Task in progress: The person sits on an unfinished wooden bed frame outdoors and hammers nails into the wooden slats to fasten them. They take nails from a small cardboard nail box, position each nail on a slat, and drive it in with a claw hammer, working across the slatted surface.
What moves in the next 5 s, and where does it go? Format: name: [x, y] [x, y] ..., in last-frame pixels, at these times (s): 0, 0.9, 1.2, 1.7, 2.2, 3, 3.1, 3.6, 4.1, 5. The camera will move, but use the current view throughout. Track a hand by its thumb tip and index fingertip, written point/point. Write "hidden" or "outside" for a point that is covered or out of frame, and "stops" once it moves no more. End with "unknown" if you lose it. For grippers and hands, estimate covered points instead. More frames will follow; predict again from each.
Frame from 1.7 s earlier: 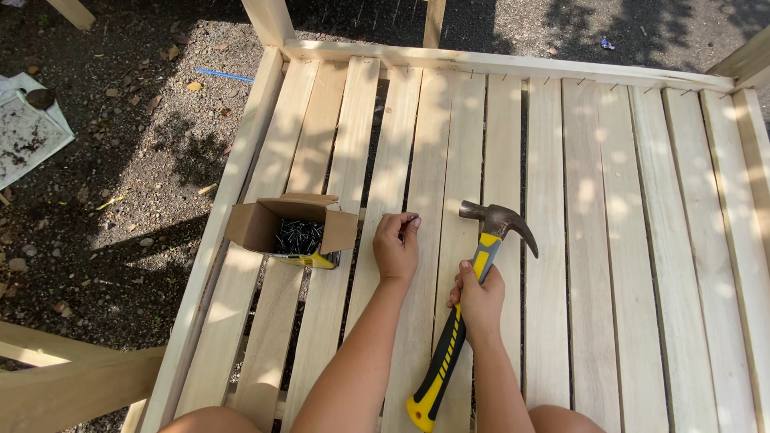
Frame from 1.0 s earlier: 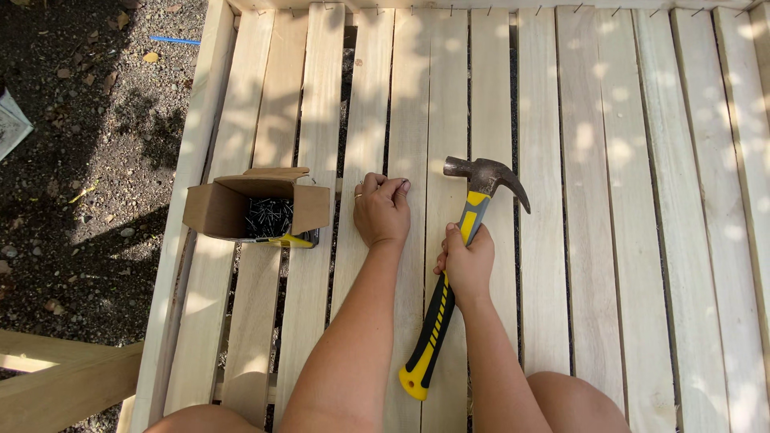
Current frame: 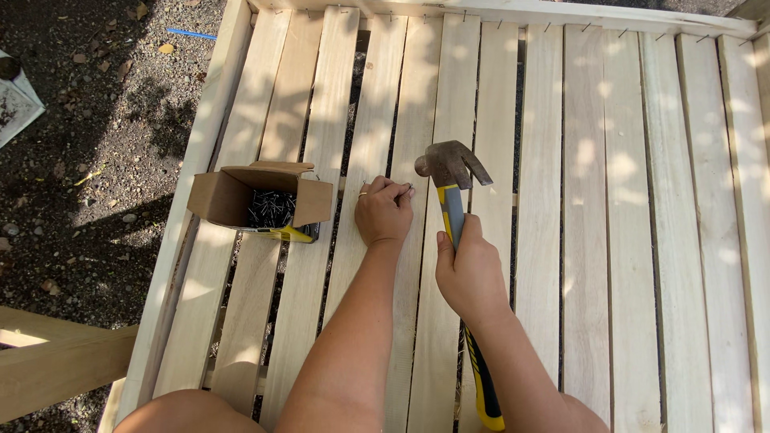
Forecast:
yellow and black claw hammer: [457, 235] [463, 249] [445, 247] [447, 239] [454, 241] [423, 248] [421, 246] [495, 237] [549, 246] [508, 250]
small steel nail: hidden hidden hidden hidden hidden hidden hidden [380, 188] [440, 198] [440, 194]
left hand: [410, 190]/[407, 192] [404, 238]/[408, 214] [405, 239]/[410, 214] [405, 239]/[408, 214] [404, 233]/[408, 209] [290, 190]/[286, 181] [287, 194]/[283, 185] [370, 182]/[359, 191] [432, 191]/[433, 195] [433, 189]/[434, 190]
right hand: [443, 235]/[458, 236] [446, 244]/[457, 246] [431, 239]/[448, 237] [432, 226]/[448, 228] [438, 231]/[450, 239] [407, 238]/[413, 246] [406, 240]/[415, 247] [479, 222]/[480, 228] [543, 224]/[537, 232] [494, 231]/[496, 237]

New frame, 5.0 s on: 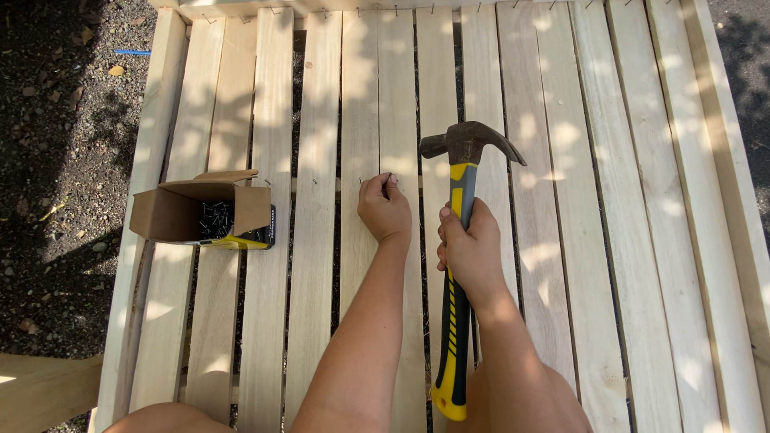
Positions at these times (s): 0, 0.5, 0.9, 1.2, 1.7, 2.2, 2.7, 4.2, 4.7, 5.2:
yellow and black claw hammer: [458, 225] [454, 226] [428, 231] [442, 218] [434, 221] [443, 209] [444, 209] [399, 237] [464, 236] [478, 231]
small steel nail: hidden hidden hidden hidden hidden hidden hidden hidden [238, 177] [439, 234]
left hand: [390, 176]/[391, 177] [398, 178]/[399, 177] [399, 176]/[400, 174] [410, 215]/[409, 210] [416, 227]/[414, 211] [413, 221]/[416, 208] [414, 222]/[416, 206] [236, 204]/[227, 195] [242, 184]/[233, 173] [435, 232]/[427, 229]
right hand: [443, 208]/[447, 214] [436, 211]/[441, 218] [415, 220]/[430, 222] [426, 207]/[438, 207] [419, 210]/[436, 208] [427, 208]/[443, 210] [427, 211]/[445, 207] [381, 225]/[389, 235] [438, 222]/[449, 218] [442, 230]/[464, 211]

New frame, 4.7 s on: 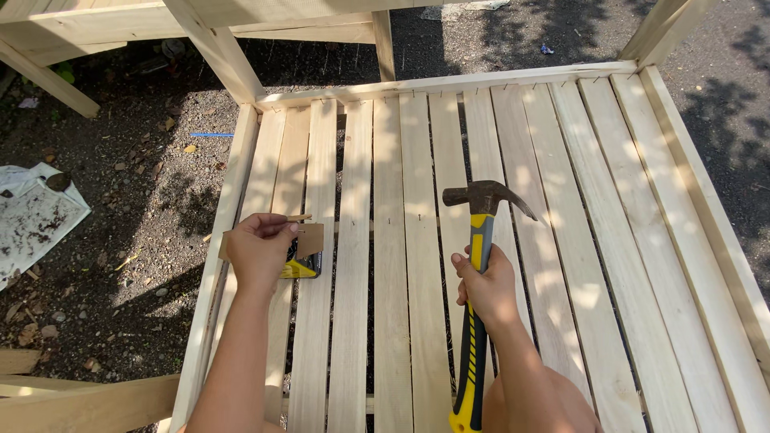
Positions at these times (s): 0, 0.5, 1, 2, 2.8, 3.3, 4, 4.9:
yellow and black claw hammer: [478, 267] [489, 262] [525, 262] [492, 268] [481, 266] [487, 260] [482, 260] [394, 277]
small steel nail: [296, 223] [457, 262] [440, 221] [455, 217] stops
left hand: [297, 229]/[290, 221] [452, 265]/[446, 263] [438, 219]/[438, 220] [451, 221]/[448, 223] [452, 227]/[451, 225] [455, 256]/[455, 254] [457, 254]/[458, 252] [292, 242]/[289, 237]
right hand: [454, 255]/[464, 253] [458, 262]/[476, 247] [502, 246]/[512, 246] [475, 255]/[483, 262] [468, 259]/[481, 257] [475, 255]/[487, 254] [467, 252]/[482, 251] [380, 271]/[389, 274]

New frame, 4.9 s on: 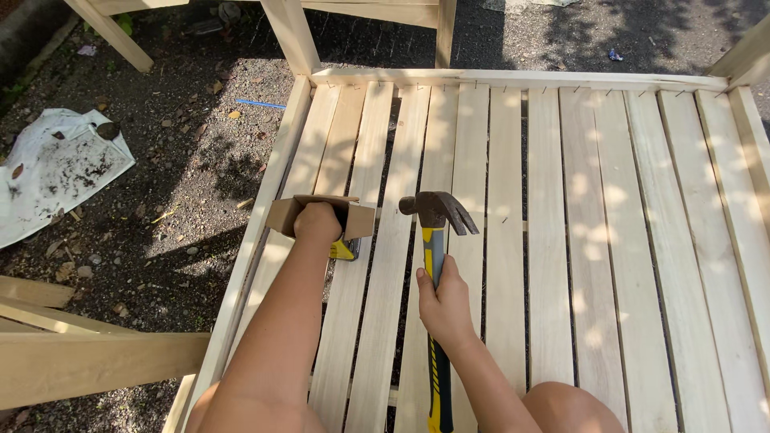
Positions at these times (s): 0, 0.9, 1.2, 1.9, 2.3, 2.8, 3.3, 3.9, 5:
yellow and black claw hammer: [434, 277] [488, 272] [574, 280] [582, 295] [575, 293] [577, 291] [573, 292] [556, 292] [578, 289]
small steel nail: hidden [434, 207] [505, 223] [543, 231] [548, 237] [544, 228] [548, 234] stops
left hand: [329, 225]/[325, 218] [429, 213]/[430, 196] [501, 212]/[502, 210] [537, 235]/[533, 233] [538, 240]/[537, 239] [537, 233]/[537, 233] [541, 237]/[538, 235] [541, 239]/[539, 237] [531, 238]/[535, 221]
right hand: [421, 268]/[429, 273] [475, 261]/[477, 260] [560, 263]/[561, 266] [570, 279]/[571, 285] [563, 277]/[567, 288] [566, 274]/[567, 281] [563, 275]/[566, 281] [546, 279]/[559, 283] [570, 276]/[577, 282]

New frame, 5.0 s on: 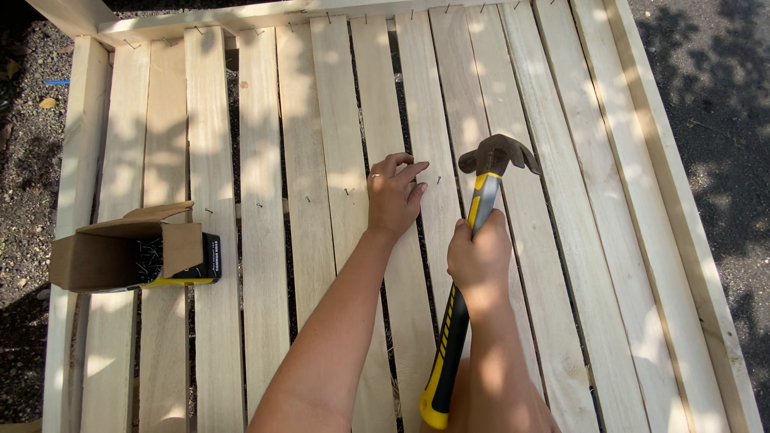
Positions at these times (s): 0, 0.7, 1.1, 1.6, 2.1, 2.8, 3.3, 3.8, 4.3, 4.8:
yellow and black claw hammer: [473, 235] [463, 233] [458, 229] [450, 233] [460, 223] [390, 204] [315, 181] [252, 176] [245, 190] [307, 227]
left hand: [424, 188]/[424, 167] [436, 208]/[393, 158] [437, 208]/[389, 156] [439, 205]/[390, 154] [439, 206]/[391, 154] [309, 168]/[311, 158] [149, 161]/[143, 125] [48, 156]/[50, 116] [112, 183]/[102, 163] [190, 216]/[193, 202]
right hand: [463, 223]/[471, 228] [449, 225]/[461, 229] [444, 226]/[461, 221] [439, 221]/[457, 218] [445, 219]/[460, 216] [368, 163]/[368, 169] [252, 123]/[254, 138] [186, 119]/[192, 136] [194, 148]/[199, 156] [274, 190]/[280, 197]

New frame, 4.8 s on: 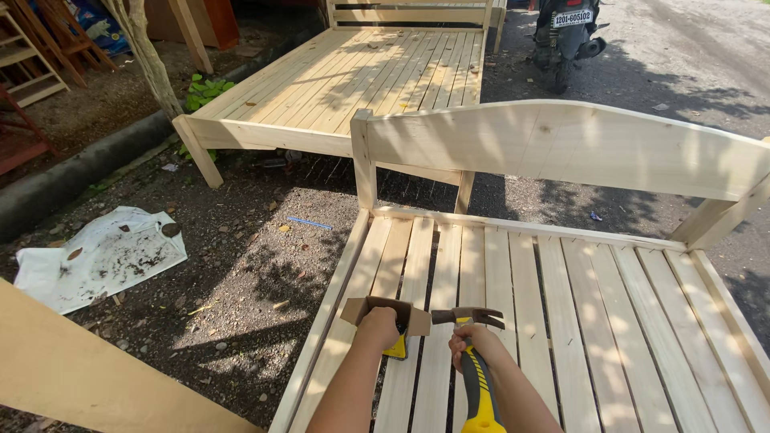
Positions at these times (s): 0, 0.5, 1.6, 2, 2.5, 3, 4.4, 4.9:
yellow and black claw hammer: [472, 361] [486, 419] [521, 413] [766, 430] outside [639, 360] [638, 395] [638, 413]
small steel nail: hidden hidden [463, 321] [517, 311] [573, 322] [542, 335] hidden hidden
left hand: [394, 329]/[395, 321] [390, 333]/[385, 327] [463, 315]/[463, 310] [515, 315]/[518, 309] [570, 325]/[568, 321] [539, 333]/[537, 332] [575, 423]/[581, 416] outside/[583, 432]
right hand: [455, 328]/[460, 334] [470, 395]/[473, 401] [499, 370]/[503, 376] [700, 362]/[698, 372] outside [616, 330]/[619, 335] [621, 392]/[633, 389] [622, 410]/[636, 407]

